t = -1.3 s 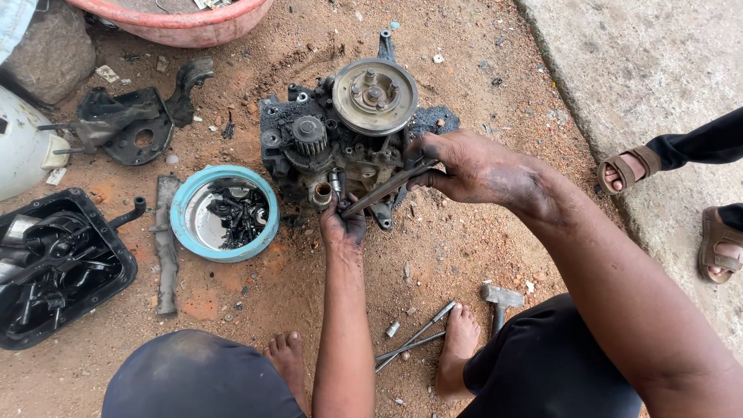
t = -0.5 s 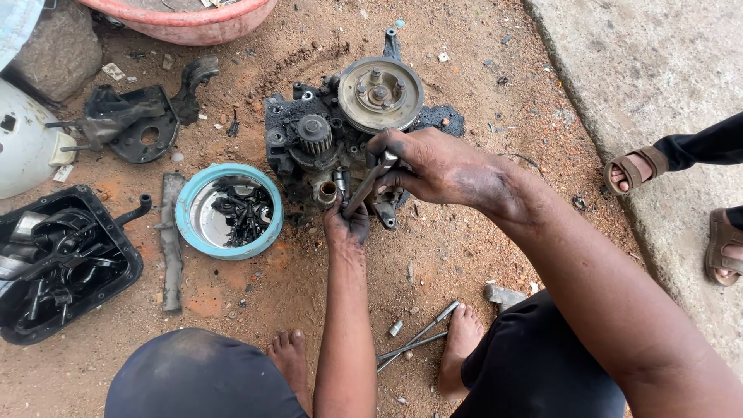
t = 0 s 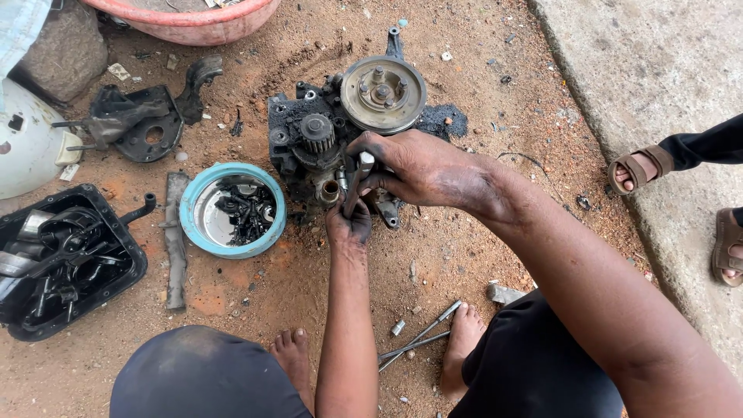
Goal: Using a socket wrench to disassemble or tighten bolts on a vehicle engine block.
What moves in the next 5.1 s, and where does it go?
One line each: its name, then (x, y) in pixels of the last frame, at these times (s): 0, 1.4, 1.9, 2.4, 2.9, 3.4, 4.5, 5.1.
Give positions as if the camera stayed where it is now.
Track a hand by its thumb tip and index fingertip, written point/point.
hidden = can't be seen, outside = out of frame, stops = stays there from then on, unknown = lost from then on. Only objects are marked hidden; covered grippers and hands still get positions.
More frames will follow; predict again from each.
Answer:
L-shaped steel socket wrench: (355, 188) (399, 214) (399, 217) (402, 214) (403, 210) (402, 210) (410, 206) (388, 203)
left hand: (340, 193)/(351, 189) (345, 194)/(345, 194) (344, 192)/(345, 195) (341, 190)/(345, 191) (338, 191)/(345, 194) (335, 192)/(343, 191) (337, 191)/(346, 192) (320, 188)/(328, 188)
right hand: (369, 189)/(353, 152) (465, 234)/(455, 223) (463, 234)/(458, 228) (468, 226)/(466, 223) (471, 223)/(471, 217) (474, 221)/(472, 215) (470, 204)/(461, 196) (458, 196)/(453, 183)

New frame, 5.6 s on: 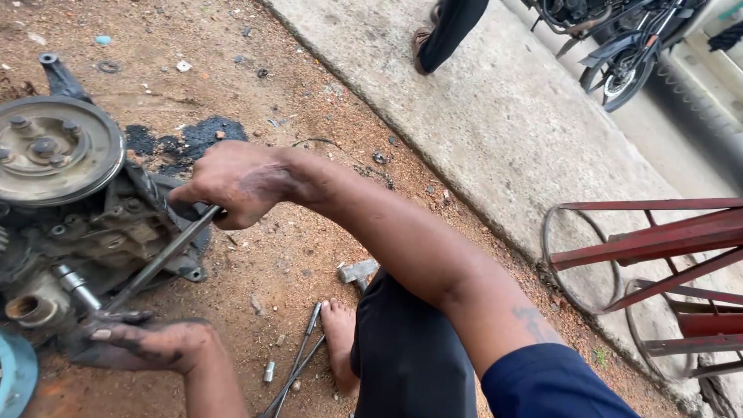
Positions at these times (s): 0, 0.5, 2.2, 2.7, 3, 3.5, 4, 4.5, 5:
L-shaped steel socket wrench: (157, 264) (156, 254) (313, 174) (256, 227) (243, 224) (228, 224) (242, 243) (227, 246) (250, 243)
left hand: (96, 333)/(71, 330) (391, 313)/(382, 284) unknown
right hand: (223, 217)/(195, 204) (218, 208)/(189, 197) (322, 174)/(310, 169) (305, 188)/(291, 184) (295, 190)/(280, 177) (267, 196)/(251, 189) (292, 231)/(270, 211) (269, 239)/(242, 216) (318, 221)/(294, 204)

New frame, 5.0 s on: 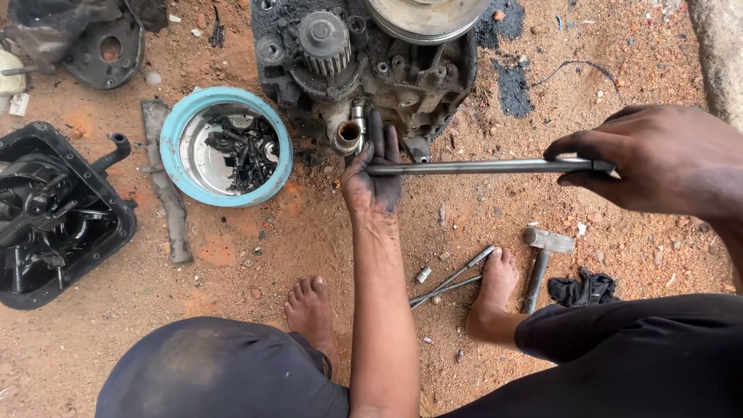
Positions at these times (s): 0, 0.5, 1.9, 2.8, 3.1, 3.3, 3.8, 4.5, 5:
L-shaped steel socket wrench: (474, 167) (438, 160) (455, 148) (483, 154) (459, 159) (440, 157) (436, 157) (446, 148) (456, 140)
left hand: (369, 145)/(362, 119) (369, 142)/(361, 117) (344, 128)/(347, 104) (359, 142)/(367, 122) (360, 137)/(360, 124) (357, 131)/(354, 121) (351, 129)/(352, 120) (344, 126)/(358, 106) (344, 125)/(357, 100)
right hand: (576, 188)/(554, 152) (526, 190)/(503, 145) (563, 155)/(548, 122) (582, 165)/(565, 142) (561, 163)/(546, 152) (534, 181)/(505, 146) (525, 184)/(500, 144) (545, 153)/(531, 135) (526, 147)/(517, 115)

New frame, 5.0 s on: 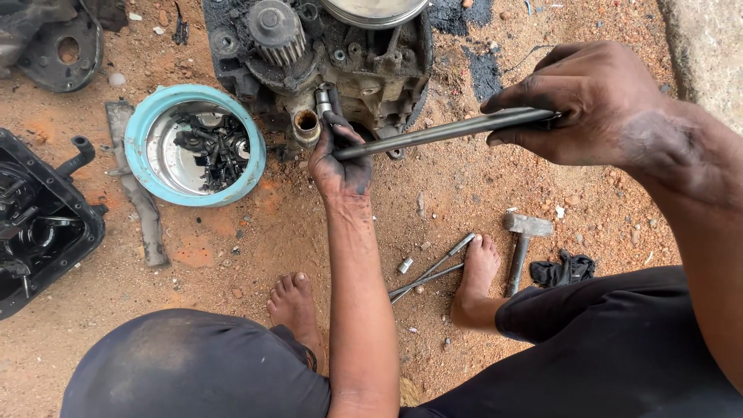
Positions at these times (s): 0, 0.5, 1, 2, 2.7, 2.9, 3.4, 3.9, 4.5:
L-shaped steel socket wrench: (432, 135) (448, 134) (415, 145) (430, 132) (423, 154) (419, 152) (404, 145) (415, 146) (425, 130)
left hand: (319, 123)/(332, 97) (337, 127)/(343, 106) (333, 121)/(332, 108) (318, 121)/(331, 98) (326, 129)/(331, 117) (327, 130)/(333, 120) (328, 123)/(331, 112) (314, 123)/(327, 104) (311, 120)/(326, 100)
right hand: (499, 140)/(490, 108) (531, 140)/(519, 118) (505, 174)/(478, 131) (518, 140)/(510, 106) (519, 160)/(507, 151) (514, 165)/(495, 149) (498, 176)/(462, 136) (506, 165)/(485, 134) (521, 134)/(502, 105)

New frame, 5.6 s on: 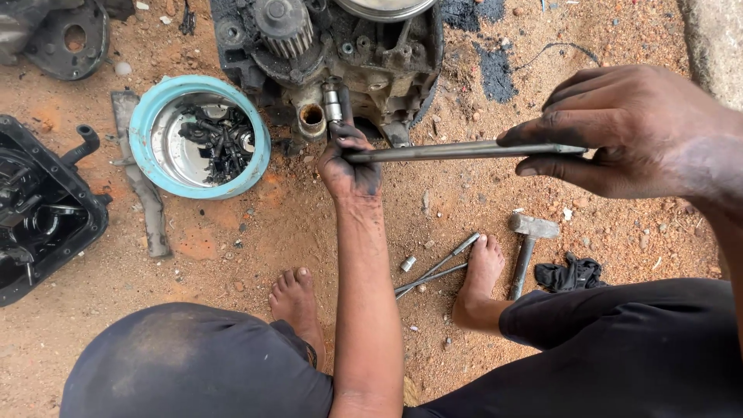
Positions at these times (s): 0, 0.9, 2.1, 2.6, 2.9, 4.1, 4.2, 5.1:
L-shaped steel socket wrench: (450, 151) (410, 148) (470, 130) (442, 150) (422, 152) (474, 139) (485, 140) (425, 146)
right hand: (538, 175)/(517, 139) (504, 178)/(472, 133) (526, 127)/(525, 107) (530, 151)/(521, 143) (516, 181)/(487, 149) (534, 158)/(525, 130) (560, 156)/(557, 129) (519, 186)/(494, 146)

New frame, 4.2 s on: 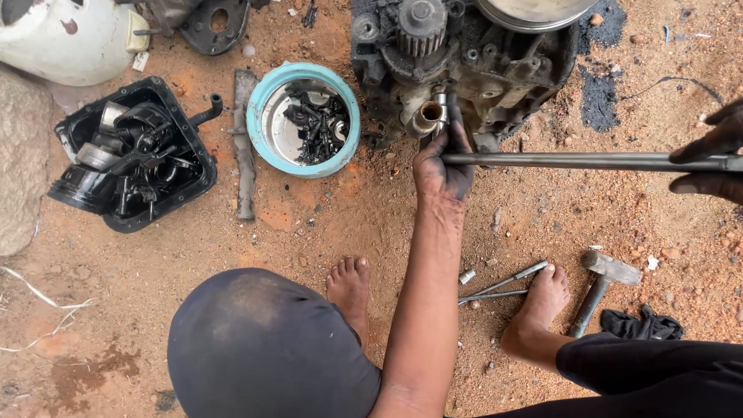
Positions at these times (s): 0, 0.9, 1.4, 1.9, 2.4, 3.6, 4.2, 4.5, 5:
L-shaped steel socket wrench: (580, 160) (512, 157) (506, 160) (534, 161) (567, 151) (535, 166) (519, 166) (515, 169) (502, 162)
left hand: (441, 130)/(454, 106) (439, 127)/(436, 112) (434, 130)/(429, 121) (426, 124)/(434, 110) (433, 123)/(441, 107) (444, 129)/(439, 113) (436, 130)/(432, 114) (431, 130)/(426, 117) (434, 125)/(423, 113)
right hand: (667, 191)/(668, 162) (610, 215)/(587, 168) (603, 208)/(576, 157) (639, 181)/(622, 162) (648, 175)/(646, 134) (633, 194)/(620, 175) (614, 204)/(597, 174) (613, 204)/(591, 170) (599, 208)/(569, 165)

